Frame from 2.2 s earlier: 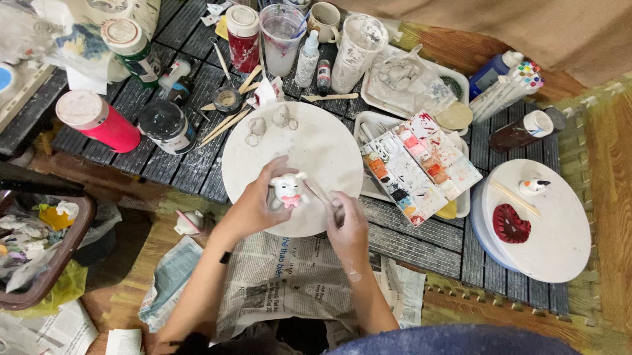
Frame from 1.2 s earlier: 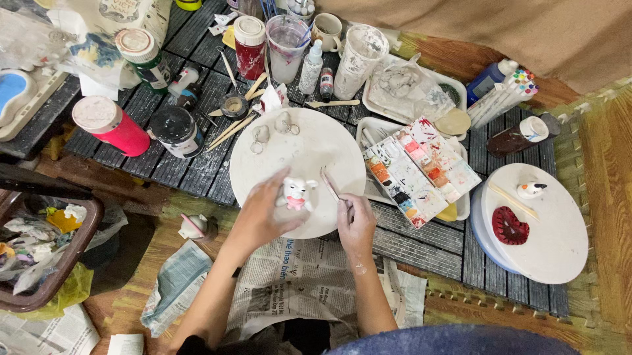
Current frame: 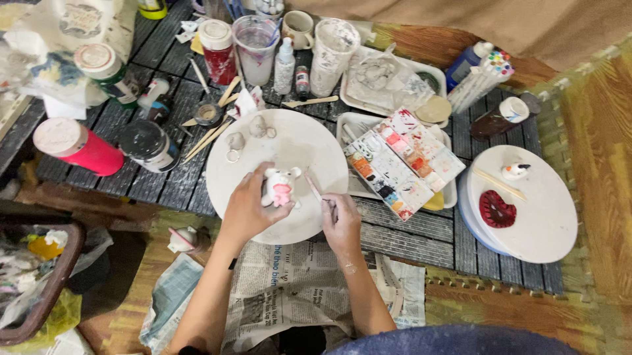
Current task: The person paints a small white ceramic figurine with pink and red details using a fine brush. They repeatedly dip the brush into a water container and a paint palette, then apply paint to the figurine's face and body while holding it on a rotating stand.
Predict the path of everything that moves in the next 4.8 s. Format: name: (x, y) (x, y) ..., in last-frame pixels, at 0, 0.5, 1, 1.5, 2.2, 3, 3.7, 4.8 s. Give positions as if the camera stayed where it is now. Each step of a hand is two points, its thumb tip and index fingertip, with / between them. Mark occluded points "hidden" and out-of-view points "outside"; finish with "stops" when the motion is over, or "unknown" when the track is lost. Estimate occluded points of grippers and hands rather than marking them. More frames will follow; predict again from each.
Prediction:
dark red paint jar with white lid: (218, 51) (218, 51) (218, 51) (218, 51) (218, 51) (225, 51) (172, 39) (154, 28)
glass jar holding blue brushes: hidden (236, 11) (236, 11) (236, 11) (241, 12) (252, 25) (245, 10) (203, 80)
left hand: (293, 206)/(272, 164) (299, 211)/(276, 172) (256, 183)/(245, 154) (235, 163)/(224, 145) (235, 151)/(225, 129) (235, 57)/(205, 35) (185, 41)/(144, 13) (143, 41)/(137, 13)
right hand: (325, 201)/(326, 196) (329, 203)/(331, 194) (335, 153)/(336, 145) (274, 14)/(273, 3) (232, 17)/(231, 14) (262, 38)/(268, 28) (250, 25)/outside (221, 100)/(197, 69)

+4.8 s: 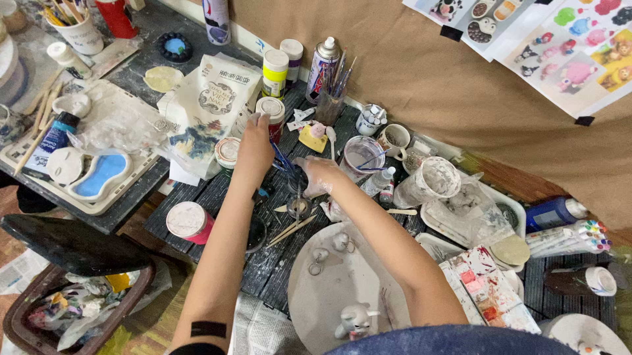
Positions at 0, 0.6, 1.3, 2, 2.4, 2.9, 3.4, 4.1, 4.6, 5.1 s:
white figurine with pink bow: (355, 320) (355, 320) (355, 320) (355, 320) (348, 341) (344, 341) (340, 340) (351, 344) stops
dark red paint jar with white lid: (271, 118) (268, 133) stops
fine blue paintbrush: hidden hidden (338, 140) (398, 209) outside (518, 319) (529, 324) (398, 314) (359, 238) (382, 263)
small translucent spray bottle: (377, 182) (377, 182) (377, 182) (377, 182) (377, 182) (377, 182) (377, 182) (377, 182) (377, 182) (407, 209)
left hand: (263, 138)/(267, 116) (237, 248)/(236, 230) (242, 277)/(235, 252) (313, 339)/(309, 301) outside/(362, 329) outside/(361, 328) outside/(358, 323) (359, 289)/(365, 292) (351, 269)/(354, 265) (367, 291)/(366, 277)
right hand: (307, 196)/(295, 161) (298, 162)/(298, 154) (328, 147)/(336, 143) (383, 205)/(389, 210) outside (509, 315)/(510, 314) (521, 317)/(520, 318) (403, 287)/(405, 266) (379, 224)/(408, 203) (408, 220)/(428, 210)

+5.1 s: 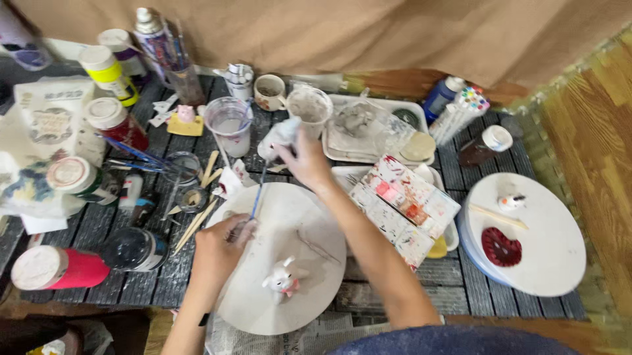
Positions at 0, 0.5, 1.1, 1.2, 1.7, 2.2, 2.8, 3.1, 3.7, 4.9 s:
fine blue paintbrush: (258, 197) (346, 202) (357, 200) (359, 199) (356, 200) (358, 200) (355, 200) (355, 201) (352, 201) (347, 209)
small translucent spray bottle: (278, 138) (428, 210) (413, 203) (415, 204) (414, 203) (414, 201) (418, 203) (418, 203) (430, 189) (482, 268)
left hand: (253, 228)/(249, 217) (321, 211)/(324, 205) (331, 207)/(329, 205) (330, 206)/(330, 204) (328, 206)/(332, 202) (325, 208)/(333, 200) (326, 208)/(333, 201) (329, 208)/(333, 202) (330, 208)/(332, 202) (338, 217)/(336, 207)
right hand: (281, 148)/(293, 129) (420, 217)/(412, 183) (410, 213)/(392, 187) (411, 214)/(392, 186) (411, 217)/(389, 187) (407, 213)/(391, 179) (406, 221)/(396, 187) (403, 222)/(393, 189) (411, 202)/(423, 170) (352, 208)/(354, 199)

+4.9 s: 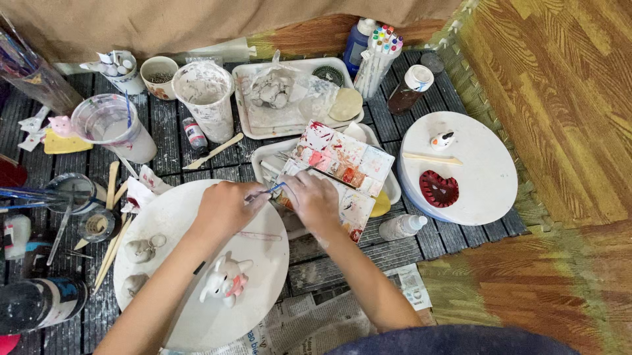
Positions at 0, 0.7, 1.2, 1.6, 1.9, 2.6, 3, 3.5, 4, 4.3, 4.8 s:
fine blue paintbrush: (276, 187) (367, 150) (365, 142) (363, 143) (361, 145) (364, 146) (361, 153) (358, 180) (363, 150) (364, 144) (359, 141)
right hand: (282, 185)/(282, 175) (357, 147)/(358, 152) (357, 140)/(358, 143) (353, 140)/(355, 143) (355, 141)/(356, 145) (356, 147)/(358, 144) (353, 153)/(357, 152) (349, 178)/(350, 173) (354, 150)/(362, 146) (354, 146)/(362, 141) (353, 141)/(361, 137)

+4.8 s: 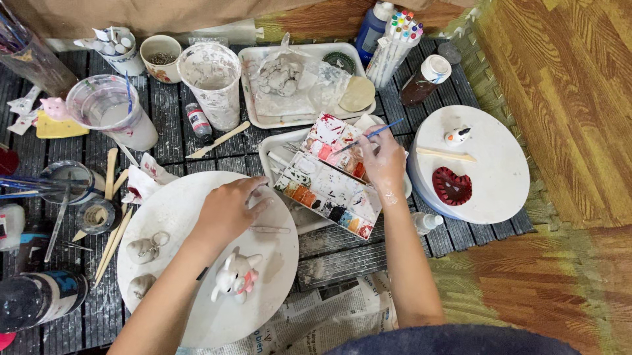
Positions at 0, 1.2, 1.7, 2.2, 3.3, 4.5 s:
white figurine with pink bow: (237, 275) (237, 275) (237, 275) (237, 275) (237, 275) (254, 269)
fine blue paintbrush: (369, 136) (367, 169) (374, 155) (377, 168) (363, 209) (339, 261)
left hand: (268, 203)/(263, 181) (268, 203)/(264, 182) (268, 202)/(264, 181) (269, 203)/(264, 182) (204, 264)/(210, 232) (267, 290)/(248, 249)
right hand: (363, 137)/(372, 132) (357, 166)/(361, 160) (364, 154)/(374, 150) (364, 166)/(370, 161) (381, 211)/(368, 208) (327, 264)/(323, 258)

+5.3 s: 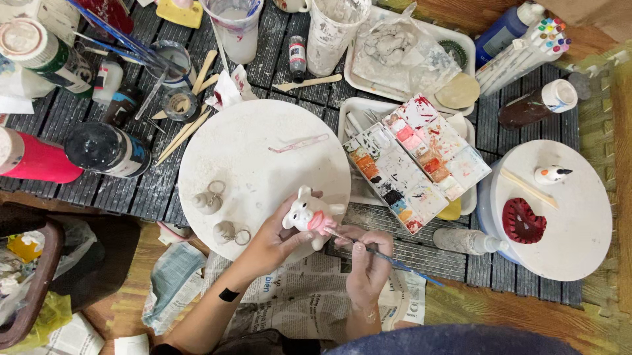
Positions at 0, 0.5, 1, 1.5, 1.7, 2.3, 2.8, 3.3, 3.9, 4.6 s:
fine blue paintbrush: (385, 257) (385, 261) (386, 263) (386, 265) (386, 268) (392, 262) (391, 268) stops

